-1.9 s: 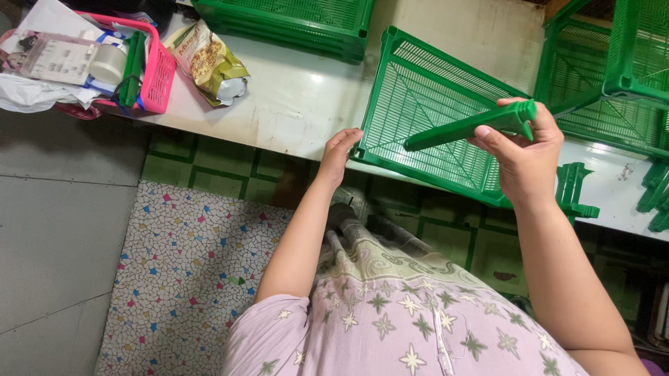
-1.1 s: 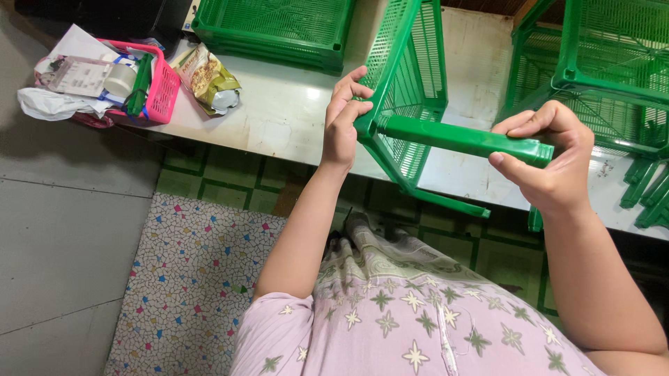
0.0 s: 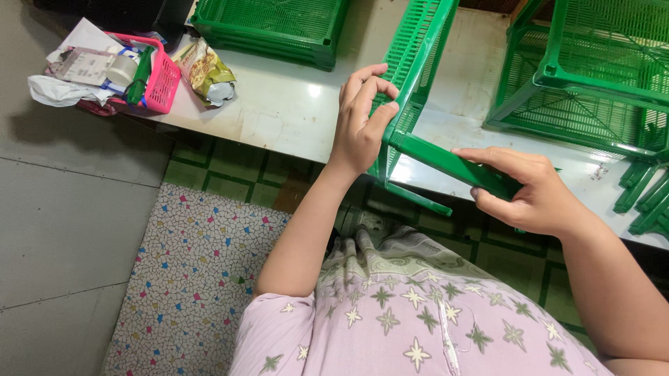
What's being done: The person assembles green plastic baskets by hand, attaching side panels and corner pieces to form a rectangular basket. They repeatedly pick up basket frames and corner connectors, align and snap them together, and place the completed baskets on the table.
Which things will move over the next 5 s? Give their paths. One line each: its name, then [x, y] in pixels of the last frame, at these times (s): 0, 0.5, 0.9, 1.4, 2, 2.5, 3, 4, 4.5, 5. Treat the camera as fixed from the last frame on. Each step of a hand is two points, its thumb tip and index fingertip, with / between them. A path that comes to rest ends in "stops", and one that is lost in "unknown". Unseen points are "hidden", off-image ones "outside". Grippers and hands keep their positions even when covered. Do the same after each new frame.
green plastic mesh basket tray: [413, 73] [409, 75] [409, 76] [408, 78] [408, 81] [403, 78] [409, 75] [386, 90] [369, 97] [377, 107]
green plastic corner post: [458, 166] [453, 160] [453, 157] [445, 166] [439, 158] [436, 154] [437, 140] [394, 122] [320, 120] [286, 125]
left hand: [392, 105]/[392, 98] [375, 115]/[398, 57] [369, 136]/[410, 58] [378, 153]/[418, 65] [378, 163]/[422, 62] [384, 166]/[423, 74] [424, 154]/[433, 107] [359, 133]/[356, 109] [305, 133]/[302, 115] [287, 141]/[283, 126]
right hand: [477, 192]/[461, 154] [465, 183]/[452, 146] [464, 180]/[454, 144] [455, 191]/[448, 152] [445, 183]/[435, 135] [443, 177]/[437, 136] [442, 163]/[431, 119] [507, 104]/[479, 101] [465, 170]/[466, 148] [484, 186]/[480, 172]

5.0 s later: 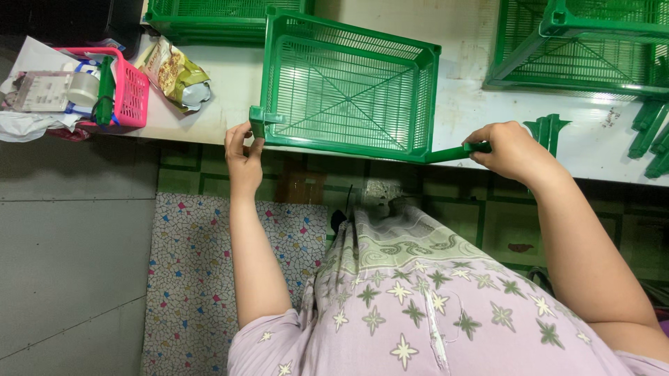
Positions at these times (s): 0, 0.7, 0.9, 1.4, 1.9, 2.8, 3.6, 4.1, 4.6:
green plastic mesh basket tray: [350, 89] [376, 109] [377, 109] [381, 113] [390, 113] [389, 113] [379, 110] [382, 103] [383, 91]
green plastic corner post: [258, 122] [275, 144] [274, 145] [274, 132] [280, 86] [286, 64] [282, 55] hidden hidden
left hand: [263, 138]/[256, 123] [284, 158]/[279, 151] [283, 158]/[279, 146] [285, 148]/[275, 126] [300, 113]/[272, 83] [374, 200]/[378, 143] [384, 216]/[376, 178] [318, 178]/[303, 155] [297, 139]/[289, 126]
right hand: [474, 159]/[468, 144] [479, 173]/[473, 158] [474, 174]/[470, 158] [459, 199]/[459, 181] [414, 222]/[413, 193] [436, 152]/[442, 128] [466, 141]/[452, 126] [435, 170]/[435, 144] [416, 164]/[430, 135]

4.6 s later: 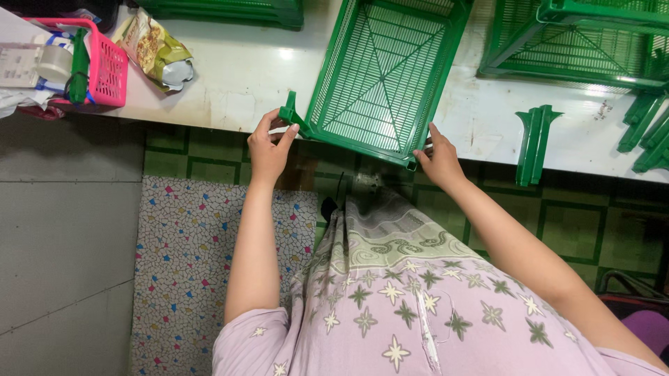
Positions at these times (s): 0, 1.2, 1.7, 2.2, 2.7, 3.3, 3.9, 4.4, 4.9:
green plastic mesh basket tray: [385, 75] [368, 72] [365, 73] [365, 73] [371, 75] [377, 78] [365, 93] [357, 103] [357, 106]
green plastic corner post: hidden hidden hidden hidden hidden hidden [357, 4] [430, 1] [467, 18]
green plastic corner post: [527, 146] [559, 128] [541, 129] [547, 136] [515, 140] [450, 139] [452, 124] [445, 125] [461, 122]
left hand: [295, 124]/[286, 110] [387, 167]/[352, 147] [377, 172]/[345, 162] [379, 170]/[360, 163] [385, 164]/[386, 164] [391, 163]/[389, 165] [338, 172]/[329, 173] [305, 166]/[299, 162] [283, 137]/[265, 118]
right hand: [416, 153]/[431, 123] [498, 161]/[513, 139] [491, 159]/[512, 128] [466, 145]/[473, 130] [448, 129]/[454, 127] [436, 134]/[448, 121] [451, 119]/[461, 106] [452, 116]/[459, 103] [463, 122]/[470, 110]

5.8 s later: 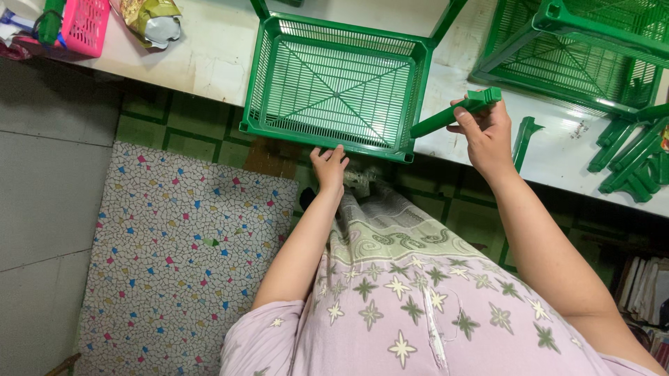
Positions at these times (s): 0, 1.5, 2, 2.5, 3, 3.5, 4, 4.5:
green plastic mesh basket tray: [337, 90] [326, 109] [346, 80] [369, 65] [373, 63] [378, 56] [379, 57] [387, 56]
green plastic corner post: [450, 17] [469, 117] [435, 165] [409, 166] [409, 165] [416, 163] [417, 163] [412, 165]
green plastic corner post: [455, 114] [437, 139] [449, 138] [453, 136] [452, 125] [455, 113] [443, 119] [442, 149]
left hand: [339, 147]/[320, 146] [320, 127]/[303, 113] [343, 78]/[328, 58] [394, 42]/[375, 15] [406, 34]/[379, 18] [404, 95]/[404, 55] [414, 118]/[412, 97] [382, 116]/[387, 63]
right hand: [460, 110]/[467, 98] [450, 127]/[474, 112] [483, 121]/[493, 121] [504, 127]/[504, 123] [495, 141]/[488, 134] [478, 142]/[489, 127] [454, 141]/[509, 87] [428, 162]/[429, 130]

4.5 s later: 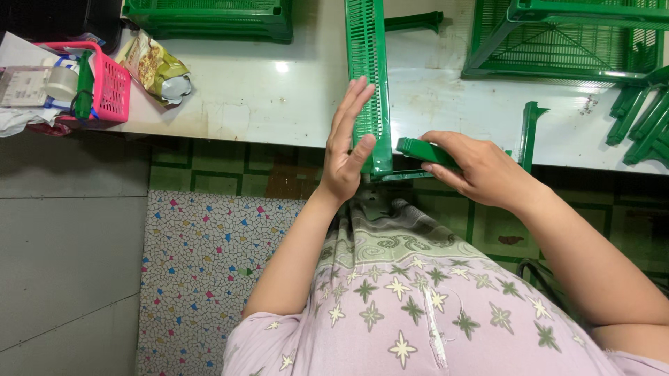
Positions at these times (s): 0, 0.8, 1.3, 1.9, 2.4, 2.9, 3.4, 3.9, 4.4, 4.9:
green plastic mesh basket tray: [368, 81] [356, 87] [352, 89] [347, 91] [356, 90] [348, 92] [345, 92] [339, 92] [349, 91] [356, 93]
green plastic corner post: [439, 155] [434, 180] [440, 179] [444, 187] [441, 188] [442, 182] [439, 187] [441, 178] [440, 191] [443, 188]
left hand: [372, 135]/[371, 87] [355, 180]/[351, 104] [360, 199]/[364, 116] [370, 207]/[372, 120] [364, 205]/[366, 117] [369, 213]/[375, 119] [372, 215]/[376, 123] [380, 220]/[387, 125] [374, 220]/[378, 125] [336, 177]/[353, 115]
right hand: [428, 169]/[424, 139] [408, 197]/[408, 168] [411, 195]/[420, 176] [409, 201]/[426, 187] [403, 202]/[420, 187] [399, 199]/[420, 183] [397, 198]/[416, 187] [405, 199]/[409, 183] [394, 204]/[414, 190] [391, 204]/[415, 183]

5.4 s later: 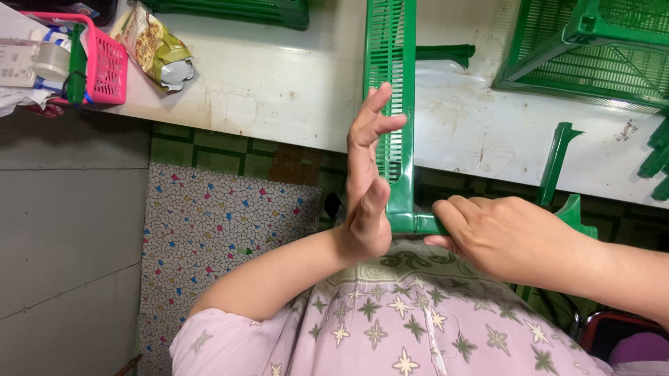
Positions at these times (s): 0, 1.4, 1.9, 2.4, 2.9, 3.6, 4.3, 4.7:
green plastic mesh basket tray: [390, 104] [389, 107] [384, 97] [379, 82] [381, 90] [378, 102] [380, 116] [378, 121]
green plastic corner post: hidden hidden hidden hidden hidden [532, 144] [533, 113] [529, 98]
green plastic corner post: [502, 227] [501, 234] [501, 220] [492, 193] [483, 185] [480, 177] [477, 181] [461, 199]
left hand: [379, 185]/[400, 123] [420, 265]/[450, 151] [412, 234]/[419, 141] [411, 175]/[403, 132] [406, 166]/[413, 140] [395, 182]/[391, 160] [402, 191]/[391, 170] [399, 203]/[389, 185]
right hand: [431, 246]/[454, 222] [440, 248]/[454, 235] [427, 236]/[451, 219] [414, 218]/[436, 190] [411, 217]/[426, 190] [425, 221]/[434, 191] [479, 176]/[504, 148] [453, 207]/[469, 183]

